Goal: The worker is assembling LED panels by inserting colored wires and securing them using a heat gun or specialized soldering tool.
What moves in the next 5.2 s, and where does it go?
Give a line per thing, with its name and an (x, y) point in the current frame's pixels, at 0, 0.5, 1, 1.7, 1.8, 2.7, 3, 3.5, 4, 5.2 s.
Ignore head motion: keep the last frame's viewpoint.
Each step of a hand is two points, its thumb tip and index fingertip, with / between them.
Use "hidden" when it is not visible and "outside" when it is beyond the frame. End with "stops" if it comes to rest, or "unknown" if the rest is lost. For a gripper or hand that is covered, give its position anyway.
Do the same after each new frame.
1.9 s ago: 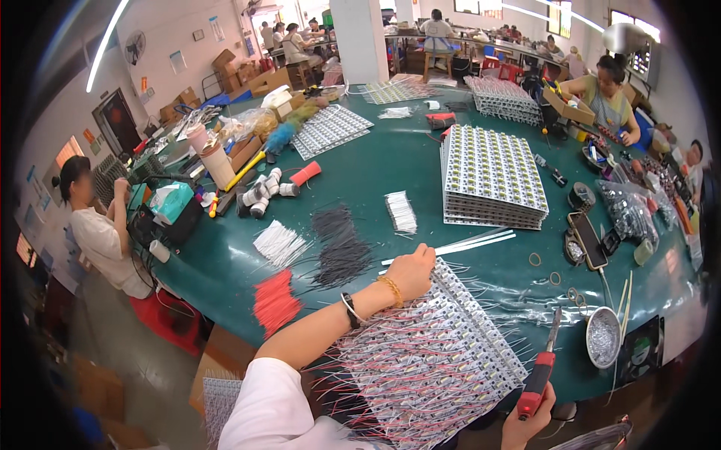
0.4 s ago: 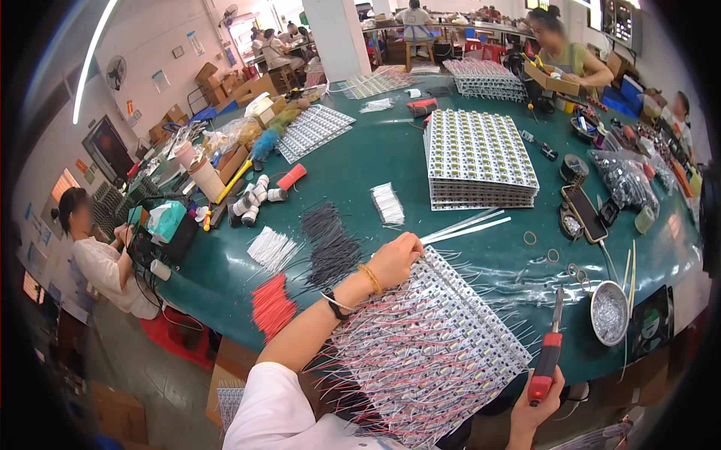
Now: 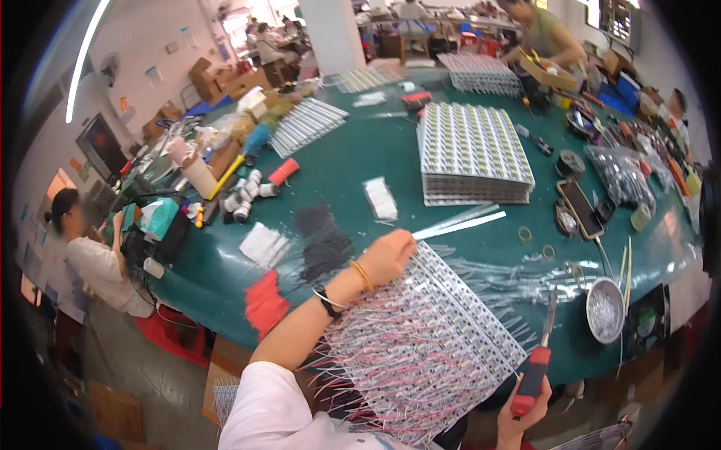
red soldering gun: (534, 373) (537, 384) (541, 390) (540, 383) (544, 382) (568, 389) (568, 391) (519, 312) (507, 321) (506, 330)
long thin white edge strip: (462, 304) (460, 322) (454, 328) (459, 327) (457, 322) (461, 246) (450, 243) stops
left hand: (412, 248)/(411, 245) (409, 255)/(401, 252) (401, 263)/(396, 259) (401, 273)/(396, 270) (395, 267)/(390, 267) (389, 228)/(397, 221) (389, 238)/(391, 230) (482, 297)/(499, 302) (471, 289)/(494, 302) (483, 341)/(486, 327)
right hand: (521, 381)/(539, 374) (509, 389)/(533, 382) (504, 399)/(516, 394) (513, 388)/(519, 385) (516, 385)/(523, 381) (534, 383)/(549, 375) (535, 387)/(556, 373) (490, 333)/(517, 315) (480, 338)/(497, 330) (474, 349)/(497, 340)

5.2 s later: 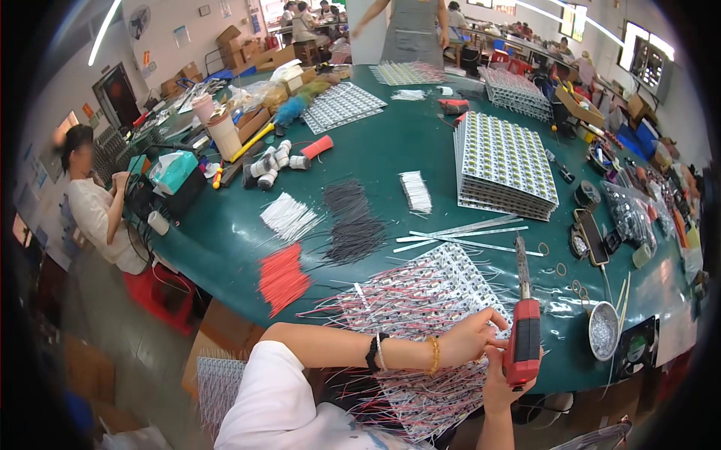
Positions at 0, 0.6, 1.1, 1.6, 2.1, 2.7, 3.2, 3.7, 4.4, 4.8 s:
red soldering gun: (524, 332) (556, 327) (556, 332) (600, 321) (544, 295) (565, 329) (525, 366) (551, 366) (663, 265) (568, 286)
LED panel with red and white wires: (428, 335) (428, 335) (428, 335) (434, 340) (433, 343) (441, 341) (449, 352) (439, 347) stops
left hand: (500, 340)/(503, 328) (505, 343)/(501, 350) (498, 353)/(499, 350) (439, 239)/(432, 240) (445, 257)/(436, 255) (441, 246)/(433, 247) (433, 262)/(426, 263) (285, 235)/(280, 235) (353, 212)/(352, 206) (357, 212)/(352, 212)
right hand: (492, 346)/(514, 340) (510, 346)/(521, 341) (515, 348)/(517, 349) (556, 342)/(564, 339) (522, 324)/(531, 307) (531, 359)/(553, 337) (516, 380)/(541, 363) (541, 379)/(564, 360) (632, 280)/(643, 262) (539, 317)/(550, 292)

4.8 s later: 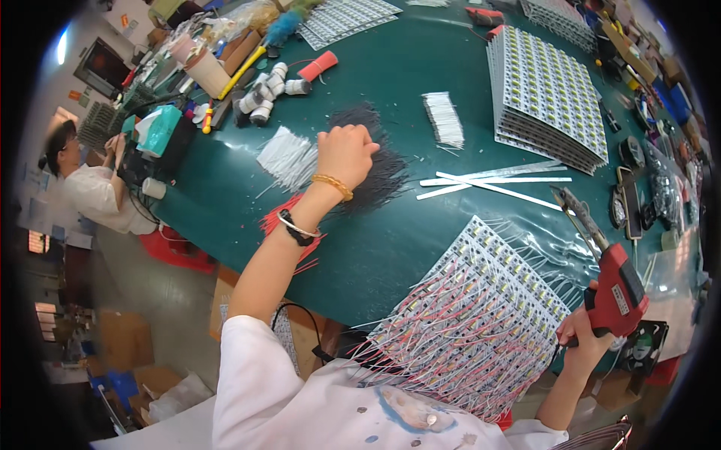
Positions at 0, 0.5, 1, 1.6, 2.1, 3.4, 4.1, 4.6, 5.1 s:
red soldering gun: (615, 283) (639, 316) (572, 290) (559, 305) (554, 305) (567, 319) (568, 319) (579, 324) (582, 331)
small bunch of black wires: (363, 137) (385, 143) (442, 225) (453, 239) (455, 241) (460, 252) (463, 255) (439, 247) (474, 259)
left hand: (372, 146)/(365, 146) (388, 146)/(385, 144) (454, 227)/(445, 225) (459, 239)/(451, 239) (458, 240)/(452, 240) (470, 249)/(458, 252) (467, 250)/(459, 253) (448, 251)/(439, 251) (479, 256)/(469, 259)
right hand: (580, 311)/(595, 281) (603, 337)/(618, 306) (539, 328)/(546, 302) (551, 338)/(537, 314) (541, 336)/(534, 311) (553, 353)/(549, 316) (550, 352)/(548, 323) (568, 354)/(559, 324) (572, 361)/(564, 329)

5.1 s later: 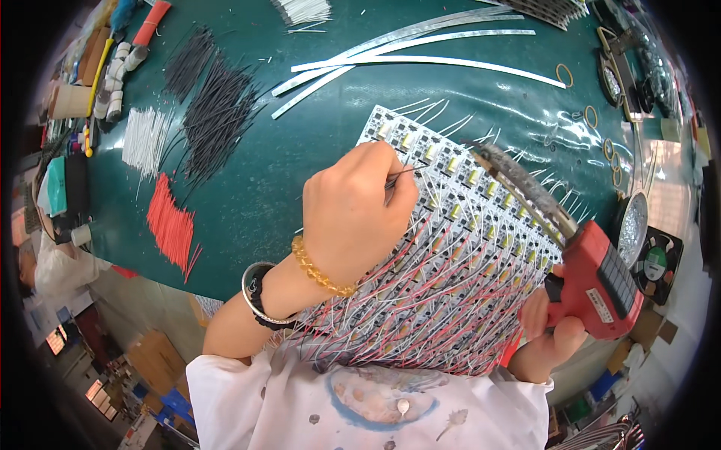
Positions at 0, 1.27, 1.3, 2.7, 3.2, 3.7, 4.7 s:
red soldering gun: (590, 273) (598, 283) (601, 283) (588, 281) (598, 290) (582, 290) (594, 306)
small bunch of black wires: (395, 177) (296, 197) (309, 191) (415, 184) (437, 199) (440, 200) (377, 187)
left hand: (404, 170)/(387, 179) (363, 189)/(346, 191) (356, 188)/(337, 193) (427, 176)/(416, 175) (455, 193)/(439, 197) (448, 191)/(437, 199) (401, 177)/(392, 180)
right hand: (576, 330)/(562, 259) (582, 337)/(569, 268) (585, 338)/(570, 269) (568, 337)/(563, 269) (585, 342)/(567, 282) (570, 341)/(553, 289) (577, 353)/(571, 292)

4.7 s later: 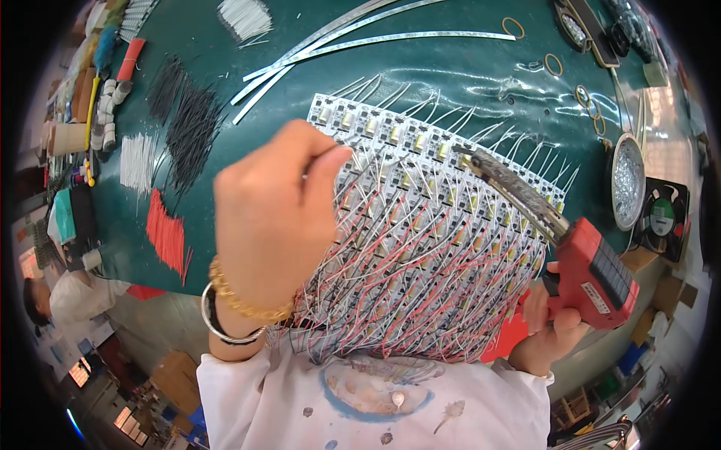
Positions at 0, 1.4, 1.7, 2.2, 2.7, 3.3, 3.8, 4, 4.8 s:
red soldering gun: (588, 267) (573, 257) (576, 256) (577, 249) (584, 254) (603, 271) (585, 273) stops
small bunch of black wires: (313, 166) (412, 175) (416, 175) (416, 174) (417, 174) (342, 206) (430, 186) (432, 187) (436, 185)
left hand: (334, 154)/(326, 158) (417, 172)/(409, 176) (418, 171)/(411, 176) (421, 169)/(408, 174) (422, 170)/(409, 175) (383, 193)/(373, 193) (437, 180)/(427, 183) stops
right hand: (572, 322)/(562, 255) (552, 316)/(553, 252) (565, 310)/(553, 255) (566, 306)/(552, 252) (573, 310)/(557, 253) (590, 324)/(572, 262) (576, 323)/(558, 267) (569, 320)/(553, 268) (573, 319)/(560, 262)

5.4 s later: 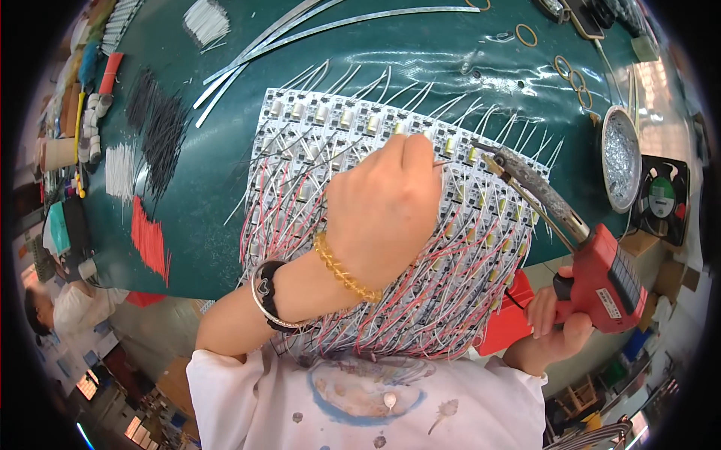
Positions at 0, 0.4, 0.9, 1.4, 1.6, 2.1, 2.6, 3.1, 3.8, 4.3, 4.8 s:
red soldering gun: (603, 271) (583, 264) (591, 264) (597, 270) (607, 280) (587, 277) (593, 274) (591, 272) (557, 300) (525, 309) (540, 298)
left hand: (428, 168)/(420, 170) (420, 171)/(412, 177) (420, 169)/(416, 173) (419, 169)/(411, 170) (449, 182)/(456, 184) (452, 178)/(445, 190) (451, 180)/(442, 189) (450, 177)/(441, 187) (447, 183)/(437, 186) (388, 255)/(393, 235) (164, 101)/(160, 96)
right hand: (585, 327)/(567, 258) (572, 317)/(559, 259) (578, 318)/(560, 259) (581, 324)/(568, 261) (591, 335)/(573, 270) (573, 330)/(555, 274) (578, 332)/(561, 273) (573, 323)/(569, 265) (517, 320)/(541, 272) (485, 324)/(486, 307) (505, 310)/(530, 281)

